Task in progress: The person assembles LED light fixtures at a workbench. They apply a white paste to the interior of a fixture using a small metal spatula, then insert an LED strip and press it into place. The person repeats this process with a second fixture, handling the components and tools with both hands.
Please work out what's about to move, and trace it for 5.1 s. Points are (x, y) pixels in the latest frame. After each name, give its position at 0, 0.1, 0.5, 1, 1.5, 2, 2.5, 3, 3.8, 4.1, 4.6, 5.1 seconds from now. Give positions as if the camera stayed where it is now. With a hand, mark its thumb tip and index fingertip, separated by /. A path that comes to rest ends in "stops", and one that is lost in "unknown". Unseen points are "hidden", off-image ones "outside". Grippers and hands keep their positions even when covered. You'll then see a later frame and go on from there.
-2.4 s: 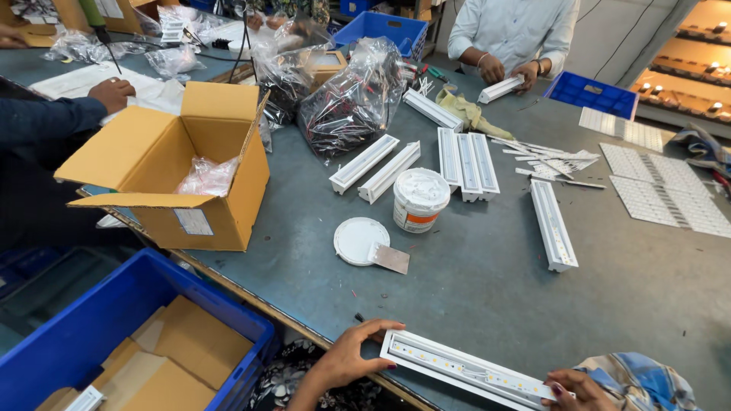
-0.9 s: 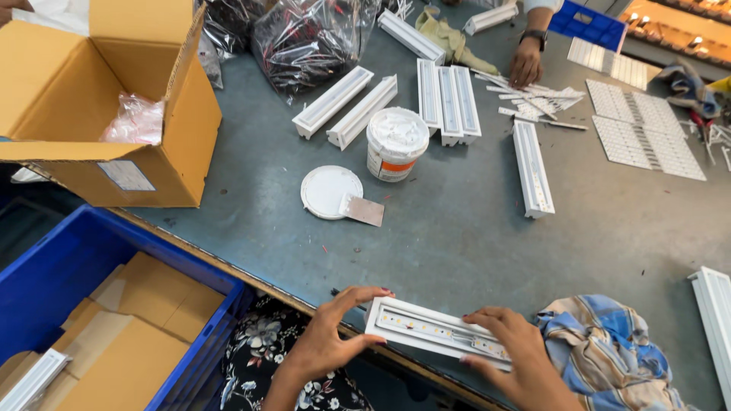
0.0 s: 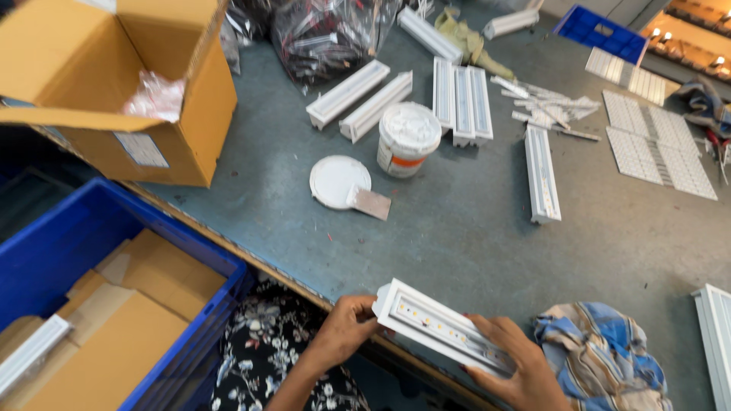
white light fixture housing: (448, 331) (445, 333) (439, 347) (444, 337) (538, 328) (489, 340) (461, 325) (459, 325) (458, 324) (454, 322) (396, 335) (397, 336)
narrow white LED strip: (423, 320) (422, 322) (413, 338) (424, 311) (443, 333) (460, 353) (411, 319) (415, 323) (420, 314) (421, 317) (389, 307) (392, 316)
narrow white LED strip: (475, 345) (472, 347) (467, 357) (466, 365) (497, 342) (521, 324) (495, 328) (492, 325) (503, 323) (487, 322) (432, 334) (447, 335)
left hand: (393, 320)/(399, 318) (394, 323)/(400, 320) (386, 345)/(391, 338) (401, 329)/(403, 312) (495, 401)/(499, 372) (436, 361)/(446, 353) (384, 347)/(385, 305) (387, 330)/(390, 314) (414, 312)/(410, 318) (411, 313)/(409, 317) (390, 287)/(392, 285) (391, 303)/(395, 298)
right hand: (470, 371)/(471, 317) (469, 374)/(469, 320) (460, 384)/(453, 322) (447, 380)/(463, 333) (534, 343)/(545, 331) (509, 338)/(502, 338) (468, 336)/(464, 338) (484, 348)/(489, 346) (463, 320)/(464, 315) (507, 313)/(511, 295) (440, 342)/(438, 318) (397, 341)/(403, 328)

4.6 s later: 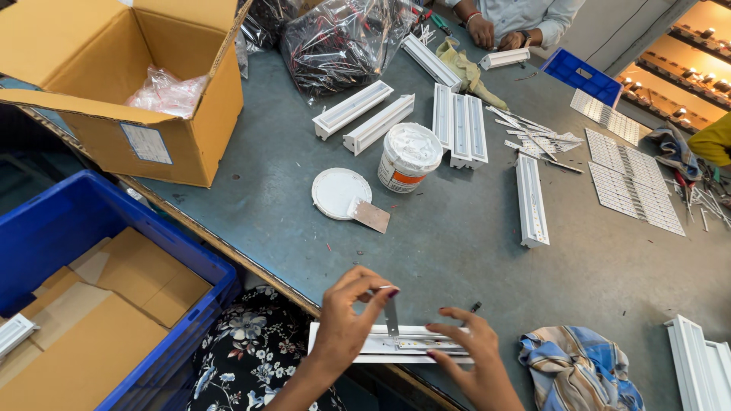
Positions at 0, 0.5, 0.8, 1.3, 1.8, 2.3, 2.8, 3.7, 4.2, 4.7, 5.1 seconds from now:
white light fixture housing: (392, 344) (394, 344) (396, 344) (416, 332) (429, 325) (428, 327) (428, 329) (434, 333) (434, 330) (436, 332) (428, 343)
narrow white LED strip: (391, 312) (391, 322) (394, 322) (446, 324) (470, 298) (463, 285) (460, 287) (432, 288) (436, 274) (422, 277) (445, 297)
narrow white LED strip: (427, 344) (444, 344) (456, 345) (458, 341) (461, 338) (463, 335) (471, 347) (478, 347) (479, 343) (478, 341) (473, 363)
left hand: (394, 291)/(394, 290) (393, 307)/(397, 303) (375, 357)/(364, 294) (378, 340)/(396, 285) (422, 333)/(424, 312) (440, 335)/(437, 325) (440, 337)/(436, 324) (430, 353)/(431, 327) (432, 352)/(430, 322) (432, 357)/(435, 326) (432, 365)/(442, 337)
right hand: (435, 353)/(434, 329) (393, 349)/(399, 336) (393, 343)/(395, 335) (430, 334)/(428, 329) (448, 325)/(444, 323) (473, 328)/(469, 320) (498, 368)/(503, 345) (489, 321)/(476, 320) (507, 357)/(499, 347) (517, 367)/(497, 350) (528, 391)/(527, 372)

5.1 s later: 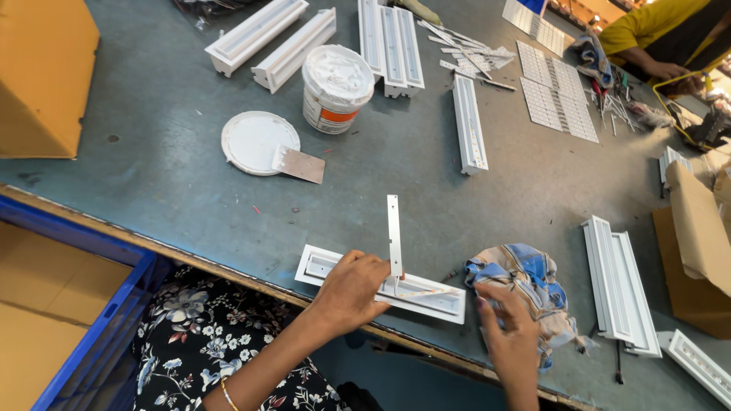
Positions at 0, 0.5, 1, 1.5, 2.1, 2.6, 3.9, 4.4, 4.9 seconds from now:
narrow white LED strip: (394, 235) (323, 245) stops
narrow white LED strip: (426, 293) (410, 285) (414, 287) (422, 282) (427, 279) (430, 279) (431, 276) (427, 275) (417, 280)
small flat metal spatula: (300, 166) (300, 166) (300, 166) (300, 166) (312, 128) (344, 49) (359, 41) (389, 52) (480, 207)
left hand: (387, 303)/(395, 275) (385, 288)/(376, 248) (399, 292)/(388, 282) (392, 287)/(384, 278) (400, 285)/(395, 275) (402, 281)/(397, 273) (401, 278)/(398, 270) (405, 277)/(394, 271) (395, 277)/(391, 289)
right hand: (476, 306)/(475, 289) (441, 292)/(438, 286) (443, 289)/(440, 288) (369, 200)/(366, 187) (336, 133)/(339, 132) (356, 42)/(357, 29) (371, 38)/(374, 26) (403, 57)/(405, 41) (499, 214)/(491, 196)

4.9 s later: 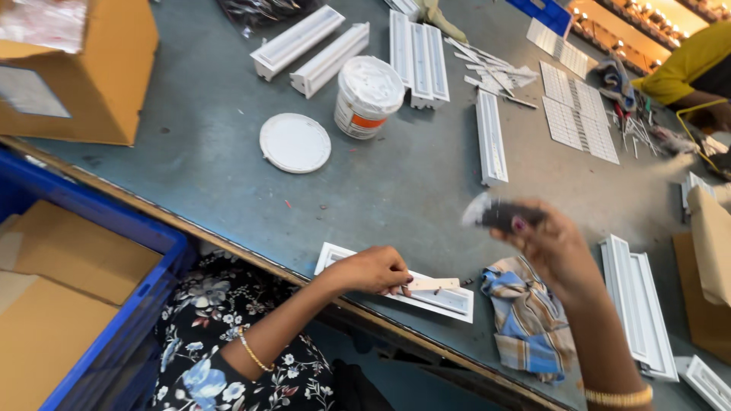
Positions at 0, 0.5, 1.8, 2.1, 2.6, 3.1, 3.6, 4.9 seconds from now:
small flat metal spatula: (500, 215) (466, 299) (444, 312) (451, 296) (448, 298) (445, 301) (446, 297) (428, 312)
right hand: (517, 224)/(510, 207) (481, 316)/(473, 302) (458, 343)/(447, 315) (472, 324)/(458, 302) (472, 328)/(455, 304) (470, 328)/(454, 306) (469, 327)/(455, 303) (429, 344)/(426, 317)

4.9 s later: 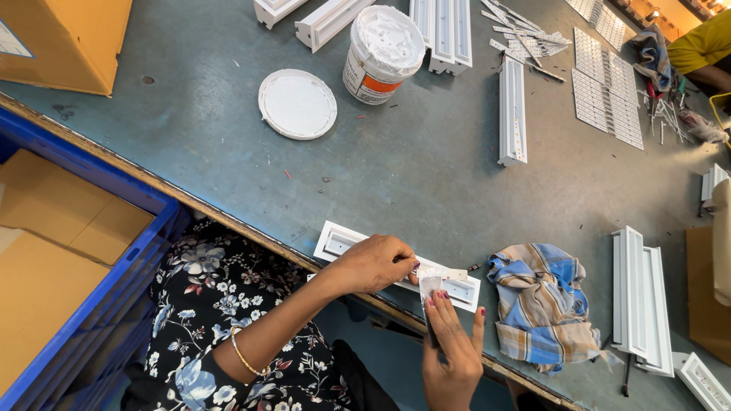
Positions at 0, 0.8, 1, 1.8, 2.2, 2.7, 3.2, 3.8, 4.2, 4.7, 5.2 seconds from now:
narrow white LED strip: (441, 273) (443, 275) (442, 275) (443, 275) (443, 277) (441, 277) (442, 277) (443, 279) (444, 279) (447, 287) (443, 280)
small flat metal spatula: (433, 300) (447, 287) (447, 294) (445, 285) (469, 291) (464, 294) (471, 293) (466, 293) (456, 303) (507, 304) (499, 296)
left hand: (414, 265)/(409, 281) (418, 268)/(414, 287) (419, 269)/(413, 287) (420, 269)/(412, 285) (418, 271)/(414, 286) (415, 276)/(412, 289) (415, 277)/(412, 289) (415, 279)/(414, 290) (418, 275)/(416, 290) (424, 284)/(416, 299) (422, 284)/(420, 303)
right hand: (429, 329)/(430, 302) (464, 310)/(454, 291) (465, 317)/(454, 297) (465, 310)/(451, 290) (487, 314)/(477, 295) (471, 318)/(466, 296) (483, 316)/(477, 295) (479, 317)/(471, 296) (465, 327)/(460, 304) (511, 313)/(519, 301) (506, 313)/(507, 296)

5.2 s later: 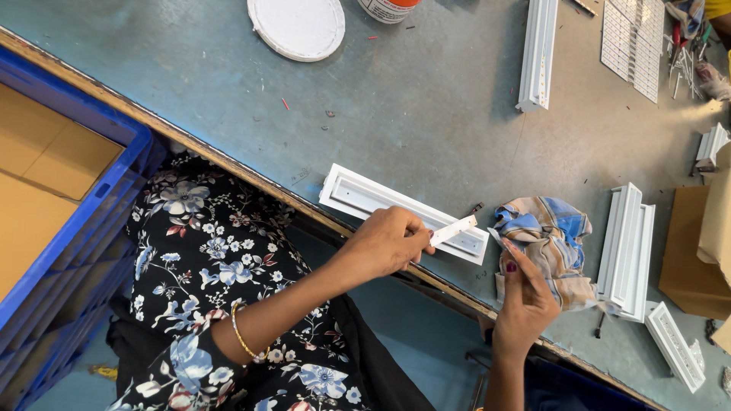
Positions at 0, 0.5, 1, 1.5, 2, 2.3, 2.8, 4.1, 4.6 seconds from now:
small flat metal spatula: (505, 248) (487, 234) (473, 236) (473, 250) (490, 242) (546, 163) outside outside (550, 187)
left hand: (430, 234)/(426, 252) (428, 245)/(429, 265) (428, 249)/(429, 269) (426, 249)/(430, 264) (427, 250)/(431, 265) (426, 249)/(432, 264) (434, 241)/(435, 257) (438, 239)/(441, 254) (429, 247)/(432, 263)
right hand: (510, 265)/(513, 248) (497, 251)/(493, 236) (485, 259)/(478, 237) (484, 274)/(477, 249) (512, 266)/(502, 243) (565, 177)/(573, 167) outside outside (565, 188)/(576, 169)

